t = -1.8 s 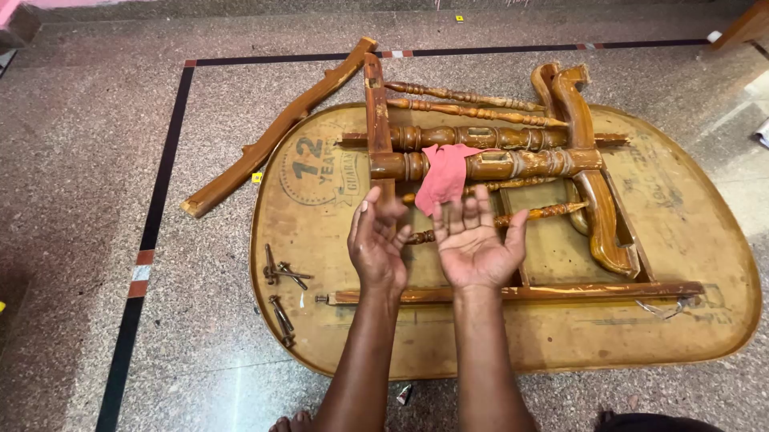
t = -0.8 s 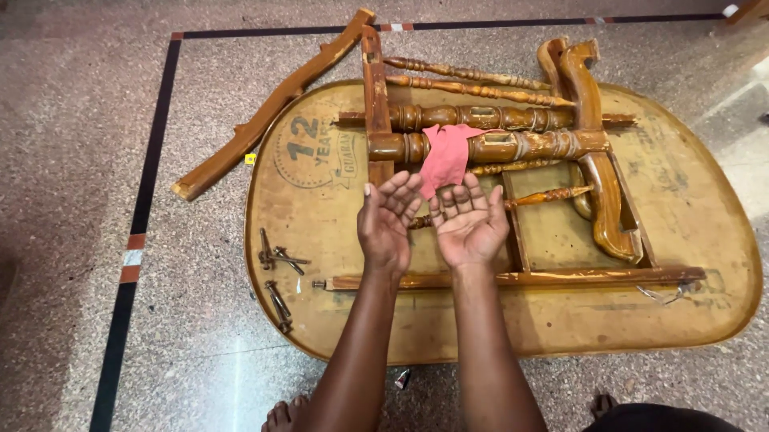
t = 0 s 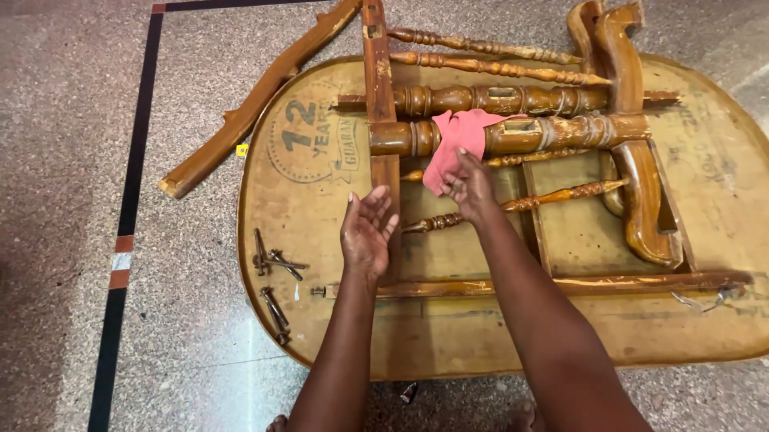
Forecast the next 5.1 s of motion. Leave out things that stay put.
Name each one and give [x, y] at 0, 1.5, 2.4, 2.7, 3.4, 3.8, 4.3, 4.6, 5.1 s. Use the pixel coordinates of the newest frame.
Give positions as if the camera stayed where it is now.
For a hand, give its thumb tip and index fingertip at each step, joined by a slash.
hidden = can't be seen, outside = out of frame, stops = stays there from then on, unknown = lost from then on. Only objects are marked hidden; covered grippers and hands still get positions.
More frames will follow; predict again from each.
pink cloth: [457, 146] [459, 280] [397, 269] [410, 280] [424, 268] [420, 274] [429, 267] [436, 260] [437, 259]
left hand: [350, 196]/[380, 189] [435, 251]/[440, 229] [318, 255]/[319, 257] [331, 282]/[332, 281] [317, 280]/[321, 283] [317, 274]/[317, 285] [317, 272]/[319, 290] [321, 275]/[321, 291] [318, 280]/[322, 288]
right hand: [460, 152]/[458, 149] [488, 261]/[463, 269] [404, 257]/[399, 251] [413, 265]/[412, 258] [421, 266]/[425, 254] [414, 266]/[425, 253] [435, 259]/[434, 248] [454, 254]/[436, 245] [455, 252]/[443, 244]

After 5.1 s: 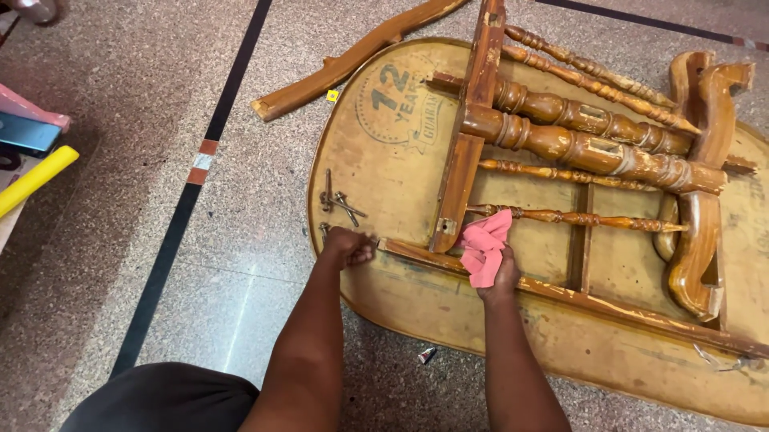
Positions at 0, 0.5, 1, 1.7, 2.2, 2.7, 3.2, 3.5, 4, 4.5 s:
pink cloth: [484, 246] [483, 246] [485, 248] [485, 247] [484, 247] [484, 247] [484, 247] [484, 247] [488, 245] [465, 296]
long metal bolt: [373, 242] [372, 241] [374, 243] [373, 243] [372, 243] [371, 243] [370, 242] [364, 239] [365, 252] [367, 262]
left hand: [368, 234]/[370, 242] [371, 228]/[366, 243] [371, 232]/[373, 241] [369, 228]/[364, 249] [371, 227]/[370, 251] [367, 228]/[366, 252] [360, 236]/[361, 237] [345, 230]/[345, 230] [349, 237]/[343, 237] [358, 245]/[349, 239]
right hand: [504, 244]/[493, 234] [501, 245]/[488, 233] [499, 241]/[485, 226] [503, 247]/[492, 236] [503, 245]/[491, 235] [503, 245]/[491, 235] [494, 239]/[491, 226] [490, 238]/[492, 227] [498, 235]/[492, 224] [462, 285]/[457, 279]

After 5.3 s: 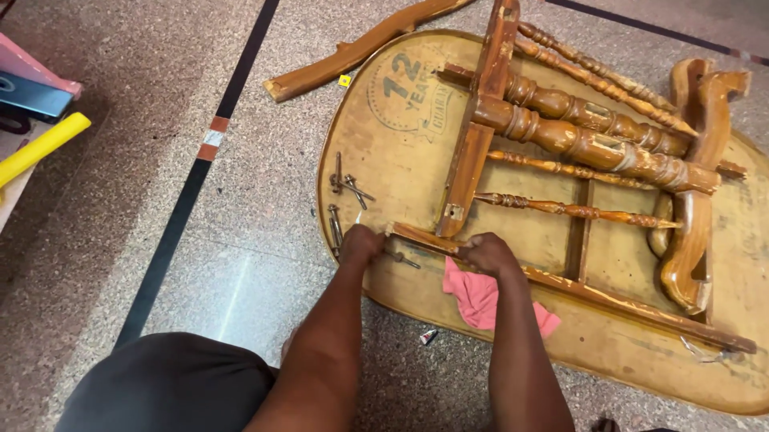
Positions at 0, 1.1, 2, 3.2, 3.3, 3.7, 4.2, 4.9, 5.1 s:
bunch of metal bolts: [347, 185] [330, 189] [351, 245] [438, 303] [443, 304] [453, 309] stops
left hand: [386, 235]/[375, 250] [334, 182]/[324, 177] [347, 224]/[339, 222] [423, 280]/[423, 282] [418, 296]/[430, 291] [439, 262]/[433, 267] [452, 239]/[447, 251] [450, 221]/[443, 223] [456, 218]/[449, 223]
right hand: [457, 252]/[463, 257] [347, 216]/[347, 214] [378, 262]/[371, 261] [477, 300]/[468, 302] [478, 301]/[469, 302] [472, 281]/[473, 282] [491, 256]/[491, 258] [594, 218]/[595, 217] [603, 221]/[603, 224]

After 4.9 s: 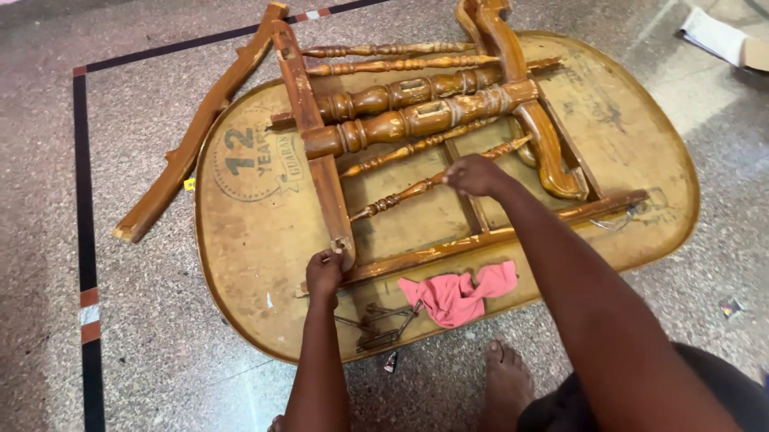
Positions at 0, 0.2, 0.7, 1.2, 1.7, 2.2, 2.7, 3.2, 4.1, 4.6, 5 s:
wooden table leg frame with spindles: [423, 118] [423, 118] [430, 119] [432, 129] [427, 140] [427, 149] [430, 127] [416, 105] [363, 79] [304, 71] [259, 68]
left hand: [339, 250]/[336, 254] [340, 245]/[341, 251] [343, 237]/[347, 246] [351, 244]/[356, 261] [339, 234]/[331, 249] [350, 248]/[301, 235] [338, 252]/[301, 233] [322, 248]/[297, 240] [323, 254]/[308, 248] [319, 250]/[311, 247] [310, 250]/[287, 249]
right hand: [444, 182]/[448, 180] [459, 177]/[464, 178] [471, 164]/[470, 170] [485, 155]/[470, 171] [478, 171]/[468, 184] [470, 186]/[460, 197] [481, 159]/[468, 179] [447, 135]/[447, 159] [369, 120]/[379, 143] [292, 114]/[303, 146] [251, 139]/[256, 146]

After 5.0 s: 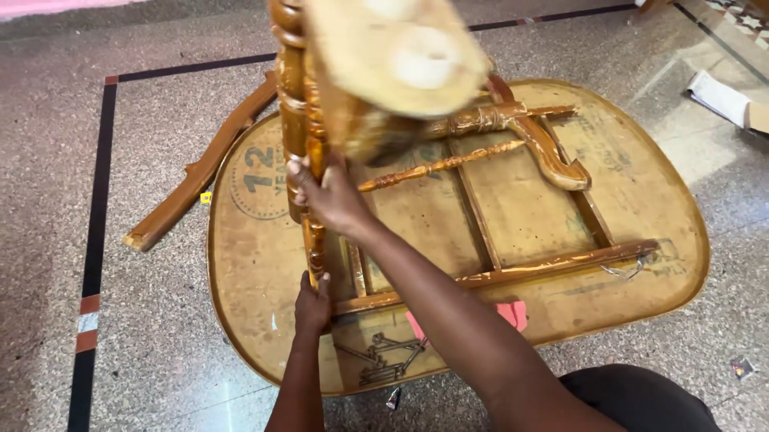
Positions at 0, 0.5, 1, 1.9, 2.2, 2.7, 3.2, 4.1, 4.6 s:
wooden table leg frame with spindles: [298, 96] [294, 95] [289, 97] [263, 95] [278, 100] [252, 117] [184, 102] outside outside
left hand: [327, 274]/[304, 270] [312, 278]/[302, 267] [262, 154]/[267, 144] [263, 93]/[270, 118] [263, 56]/[269, 77] [199, 22]/[221, 41] [129, 51]/[93, 14] unknown
right hand: [293, 164]/[295, 170] [271, 178]/[277, 168] [262, 186]/[264, 157] [252, 210]/[267, 151] [280, 228]/[294, 202] [275, 250]/[287, 213] [208, 281]/[220, 259] outside outside

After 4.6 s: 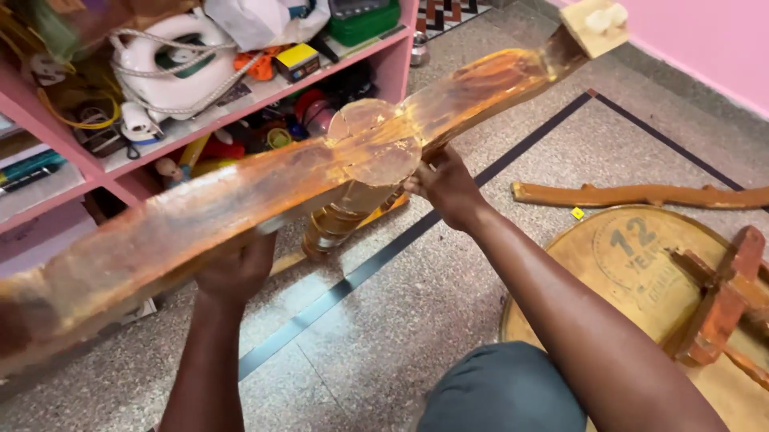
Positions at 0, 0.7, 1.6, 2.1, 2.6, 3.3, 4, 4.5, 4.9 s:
wooden table leg frame with spindles: [351, 198] [265, 169] [245, 156] [246, 154] [276, 155] [276, 155] [276, 155] hidden hidden
left hand: [265, 220]/[264, 217] [167, 106]/[185, 123] [173, 123]/[113, 121] [198, 130]/[114, 112] [397, 174]/[347, 137] outside outside outside outside
right hand: [404, 168]/[409, 158] [386, 202]/[386, 183] [384, 206]/[392, 191] [386, 200]/[393, 183] [456, 170]/[462, 151] outside outside outside outside

